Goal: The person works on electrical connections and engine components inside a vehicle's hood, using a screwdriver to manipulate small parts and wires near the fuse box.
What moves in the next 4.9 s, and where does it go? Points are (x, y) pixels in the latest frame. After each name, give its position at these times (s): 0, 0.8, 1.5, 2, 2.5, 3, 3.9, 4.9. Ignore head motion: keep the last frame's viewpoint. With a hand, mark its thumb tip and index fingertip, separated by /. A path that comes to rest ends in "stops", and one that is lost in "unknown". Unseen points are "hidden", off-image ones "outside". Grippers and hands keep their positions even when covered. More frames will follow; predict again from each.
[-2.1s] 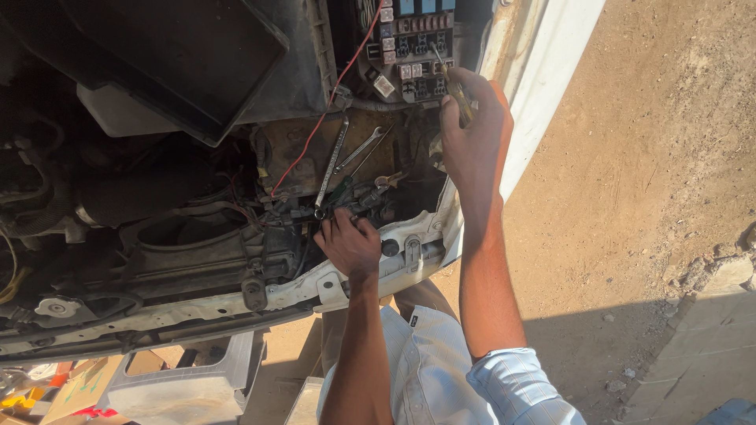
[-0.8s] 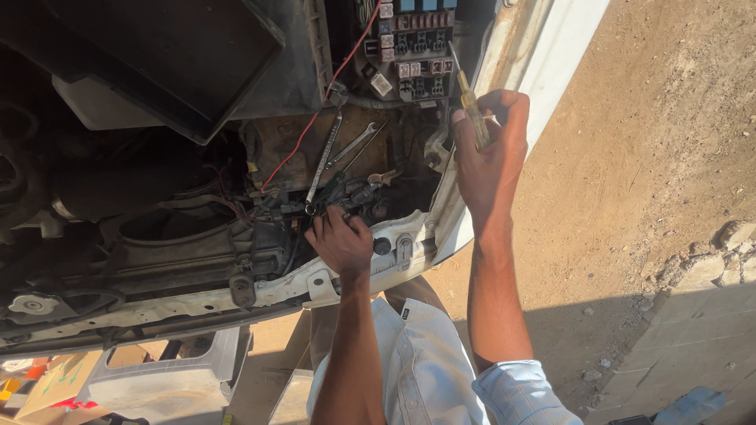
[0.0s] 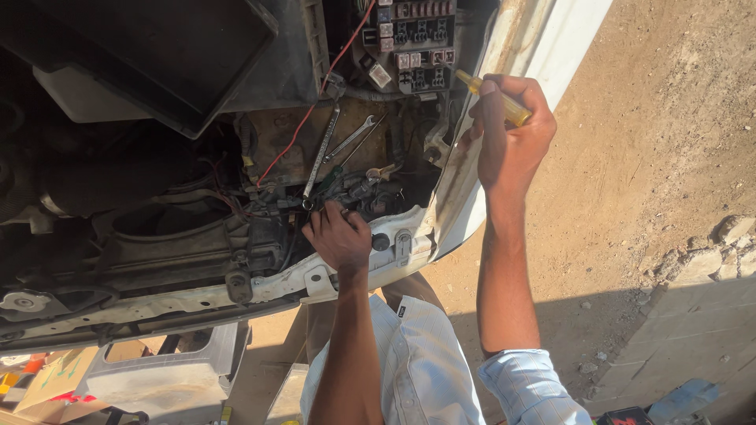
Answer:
yellow-handled tester screwdriver: (489, 93) (493, 63) (482, 97) (476, 98) (487, 110) (485, 100) (488, 88) (456, 117)
right hand: (490, 82)/(482, 87) (497, 43)/(488, 67) (497, 92)/(478, 96) (478, 92)/(473, 99) (488, 103)/(481, 104) (486, 91)/(479, 99) (486, 88)/(480, 78) (454, 108)/(451, 106)

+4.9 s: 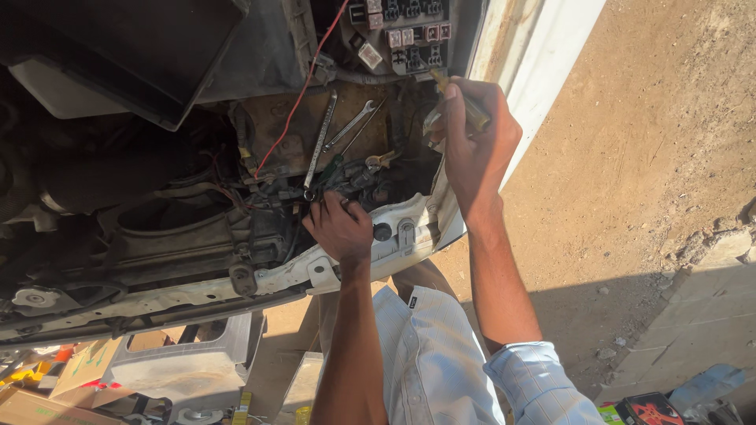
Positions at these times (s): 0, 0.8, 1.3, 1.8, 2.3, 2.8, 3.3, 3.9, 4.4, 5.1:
yellow-handled tester screwdriver: (456, 97) (446, 77) (438, 14) (412, 16) (385, 18) (478, 29) (460, 12) outside (496, 15) outside
right hand: (453, 87)/(450, 86) (429, 61)/(442, 65) outside/(439, 5) outside outside (472, 5)/(477, 16) (441, 7)/(452, 10) outside outside/(485, 11) outside

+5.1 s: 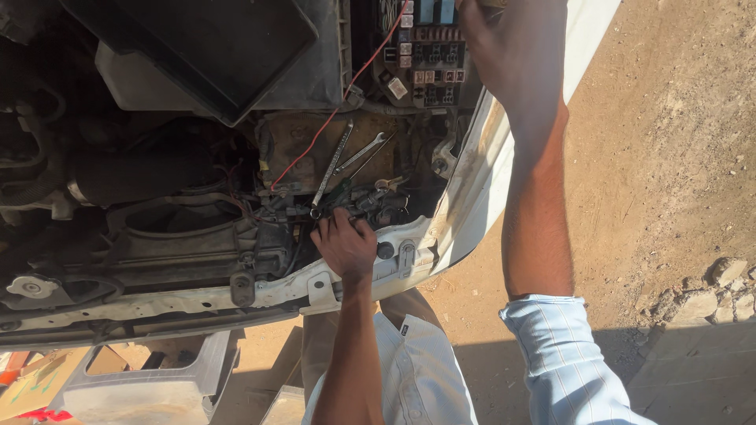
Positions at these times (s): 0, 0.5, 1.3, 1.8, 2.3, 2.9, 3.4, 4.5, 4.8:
yellow-handled tester screwdriver: (488, 13) (493, 1) (466, 83) (440, 59) (432, 74) (500, 103) (468, 85) (563, 125) (567, 104)
right hand: outside outside (461, 83)/(460, 69) (423, 55)/(430, 50) (425, 60)/(426, 57) (487, 91)/(499, 86) (453, 77)/(459, 72) (585, 143)/(583, 122) (563, 114)/(579, 106)

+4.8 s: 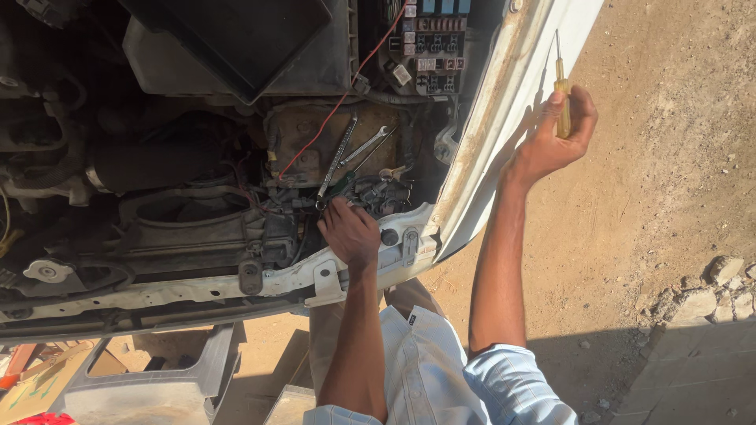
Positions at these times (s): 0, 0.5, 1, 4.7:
yellow-handled tester screwdriver: (562, 90) (559, 72) (550, 75) hidden
left hand: (354, 205)/(347, 202) (350, 197)/(345, 196) (385, 169)/(387, 167) (402, 4)/outside
right hand: (559, 99)/(574, 92) (544, 89)/(538, 90) (534, 77)/(540, 89) (522, 75)/(550, 78)

